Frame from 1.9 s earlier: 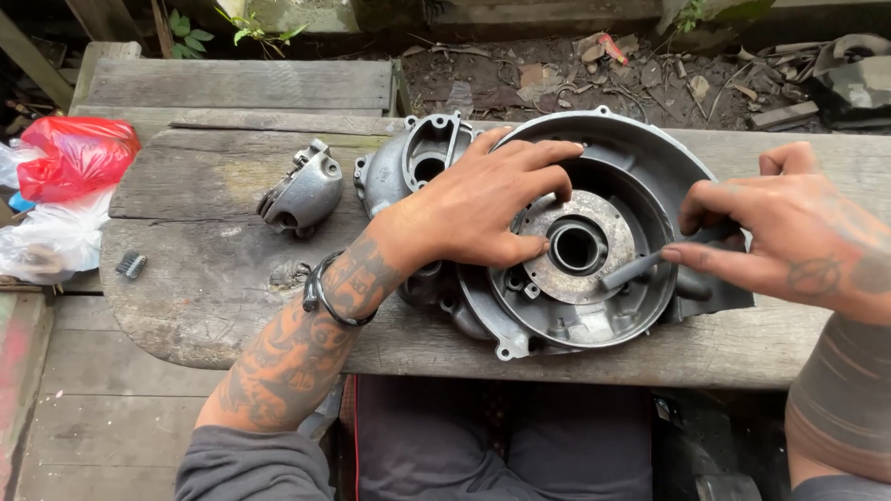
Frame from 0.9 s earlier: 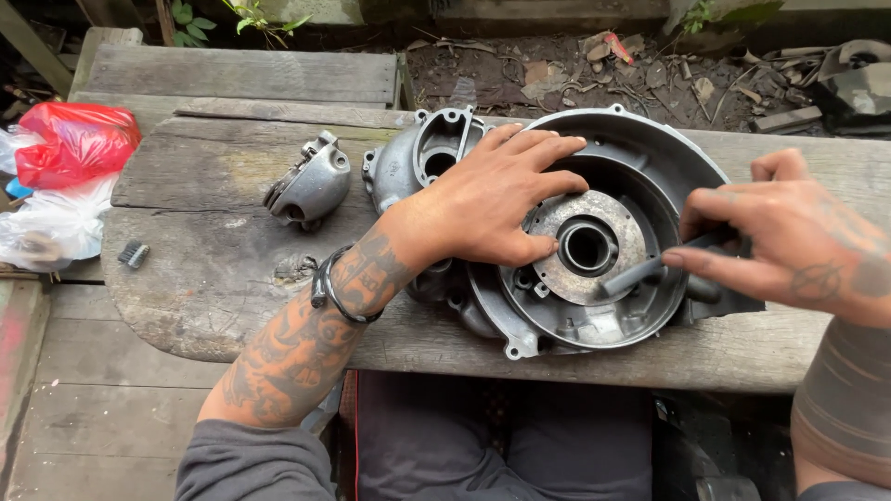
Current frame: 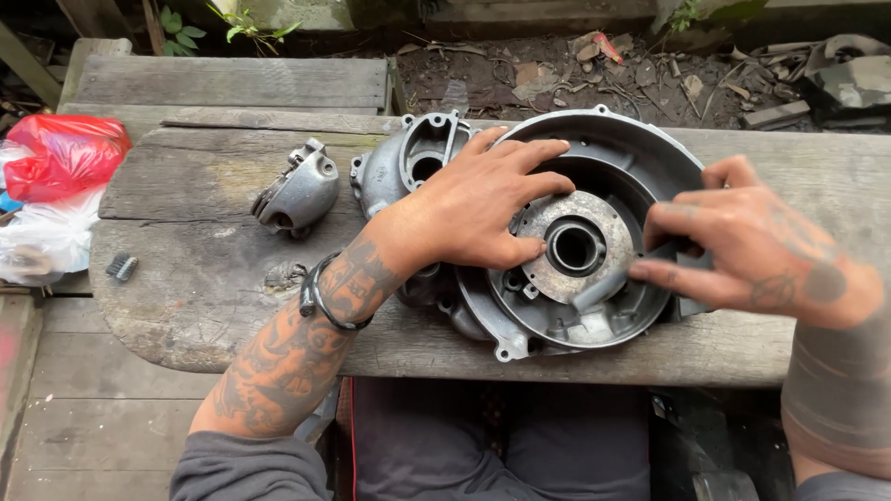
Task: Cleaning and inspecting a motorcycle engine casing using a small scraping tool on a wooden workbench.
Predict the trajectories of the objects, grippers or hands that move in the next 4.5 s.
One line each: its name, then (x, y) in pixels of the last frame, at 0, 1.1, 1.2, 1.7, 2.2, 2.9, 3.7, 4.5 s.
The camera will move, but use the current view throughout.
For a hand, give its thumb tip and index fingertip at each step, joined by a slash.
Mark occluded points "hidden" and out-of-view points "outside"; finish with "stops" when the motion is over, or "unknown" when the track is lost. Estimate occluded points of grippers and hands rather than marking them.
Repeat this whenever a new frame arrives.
small gray cleaning brush: (635, 271) (624, 269) (607, 291) (625, 269) (622, 274) (622, 269) (624, 281) (636, 272)
right hand: (633, 277)/(661, 251) (622, 272)/(651, 247) (605, 295)/(633, 270) (623, 272)/(653, 246) (619, 282)/(645, 263) (618, 280)/(648, 256) (623, 294)/(647, 270) (633, 280)/(671, 260)

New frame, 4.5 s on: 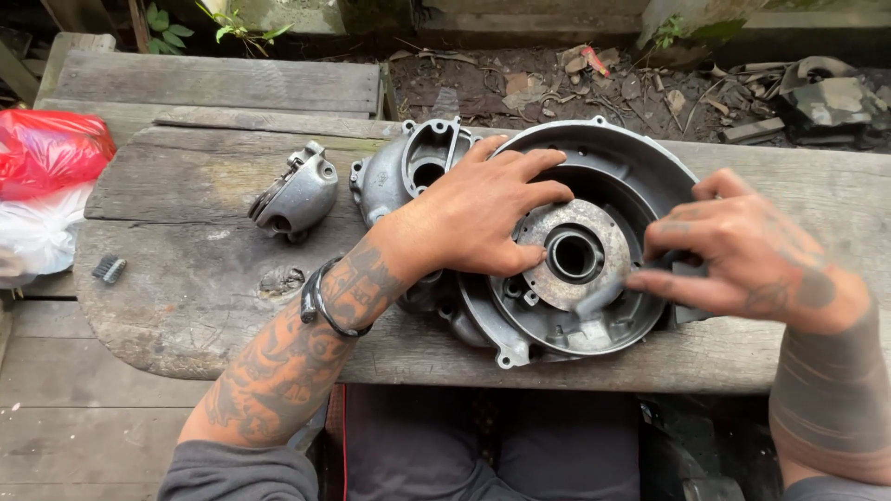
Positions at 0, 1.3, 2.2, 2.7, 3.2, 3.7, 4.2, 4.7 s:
small gray cleaning brush: (633, 280) (632, 284) (652, 265) (634, 289) (653, 273) (632, 296) (655, 269) (637, 292)
right hand: (631, 288)/(667, 269) (631, 293)/(660, 268) (655, 270)/(671, 240) (637, 298)/(650, 266) (659, 278)/(674, 245) (633, 306)/(640, 274) (660, 274)/(676, 244) (640, 303)/(649, 269)

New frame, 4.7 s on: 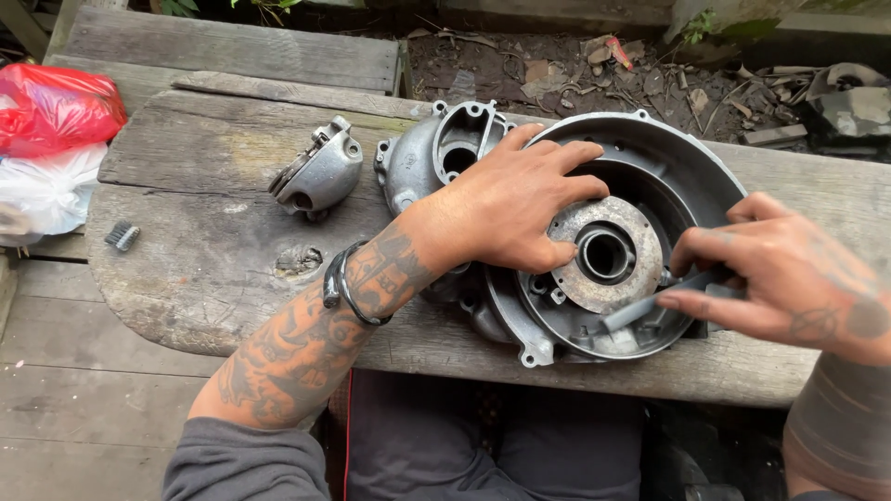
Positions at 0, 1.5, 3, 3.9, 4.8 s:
small gray cleaning brush: (665, 296) (673, 282) (704, 230) hidden (704, 209)
left hand: (570, 252)/(600, 192) (569, 250)/(604, 192) (574, 243)/(610, 195) (599, 239)/(614, 209) (591, 242)/(605, 209)
right hand: (669, 309)/(679, 274) (674, 295)/(694, 269) (711, 240)/(737, 213) unknown

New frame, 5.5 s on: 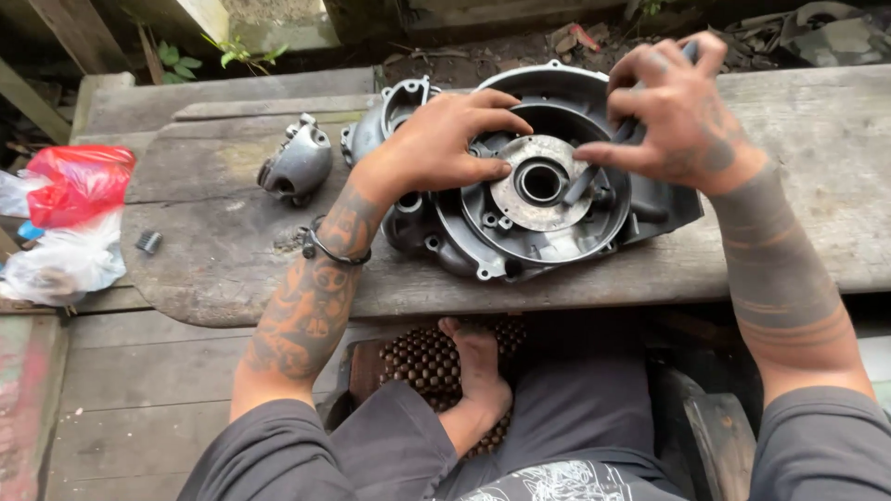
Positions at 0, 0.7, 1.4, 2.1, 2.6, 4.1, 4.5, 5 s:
small gray cleaning brush: (607, 153) (601, 163) (593, 187) (600, 181) (601, 171) (605, 169) (613, 158) (621, 144)
right hand: (573, 166)/(618, 133) (568, 179)/(607, 146) (565, 196)/(608, 159) (575, 190)/(620, 152) (573, 185)/(617, 151) (577, 185)/(623, 152) (583, 176)/(630, 145) (591, 162)/(640, 135)

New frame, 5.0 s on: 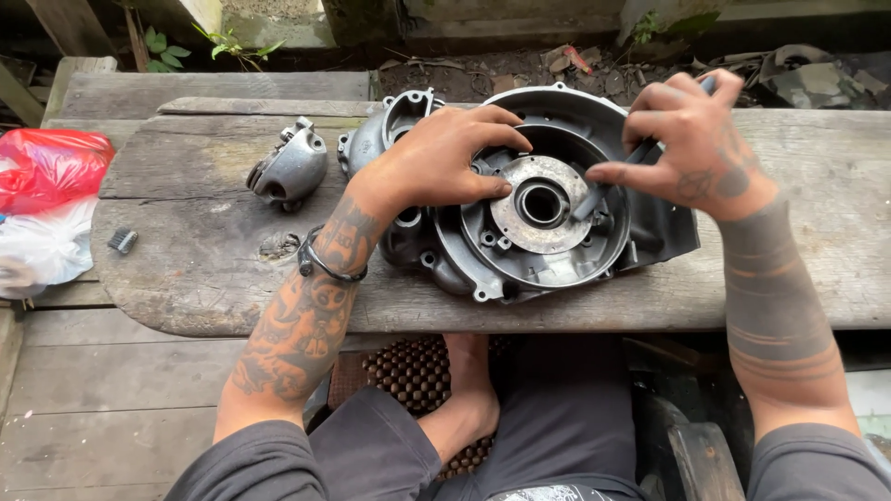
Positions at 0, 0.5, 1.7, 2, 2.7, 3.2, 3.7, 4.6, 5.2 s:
small gray cleaning brush: (620, 170) (593, 210) (606, 194) (594, 210) (588, 216) (612, 186) (615, 185) (599, 205) (609, 192)
left hand: (506, 190)/(529, 153) (507, 191)/(529, 152) (507, 191)/(529, 149) (507, 190)/(530, 149) (507, 191)/(530, 149) (508, 191)/(531, 151) (507, 194)/(530, 151) (509, 204)/(535, 152) (518, 206)/(540, 169)
right hand: (589, 186)/(638, 162) (570, 217)/(618, 182) (577, 208)/(625, 177) (569, 216)/(617, 185) (567, 222)/(612, 189) (581, 198)/(631, 172) (584, 196)/(636, 170) (570, 215)/(621, 183) (581, 200)/(631, 174)

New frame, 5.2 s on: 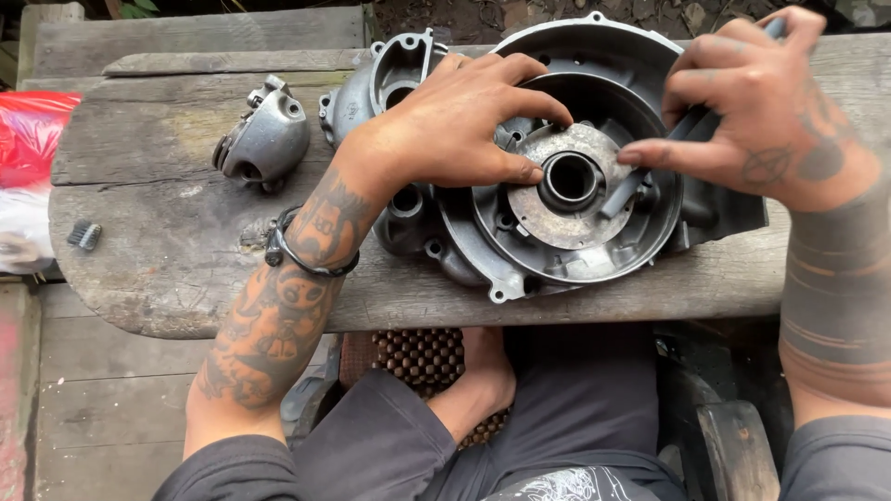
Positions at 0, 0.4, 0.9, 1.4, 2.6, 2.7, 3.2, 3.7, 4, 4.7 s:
small gray cleaning brush: (654, 154) (641, 171) (623, 198) (663, 158) (667, 165) (663, 185) (671, 170) (680, 154) (662, 155) (667, 142)
left hand: (540, 179)/(569, 129) (543, 180)/(570, 124) (542, 178)/(569, 121) (541, 178)/(566, 123) (630, 298)/(641, 295) (581, 280)/(596, 284) (536, 266)/(552, 281) (608, 300)/(623, 319) (544, 212)/(529, 224) (547, 231)/(563, 136)
right hand: (619, 167)/(684, 131) (610, 176)/(676, 130) (593, 200)/(654, 154) (619, 171)/(695, 137) (624, 181)/(670, 142) (633, 188)/(676, 144) unknown

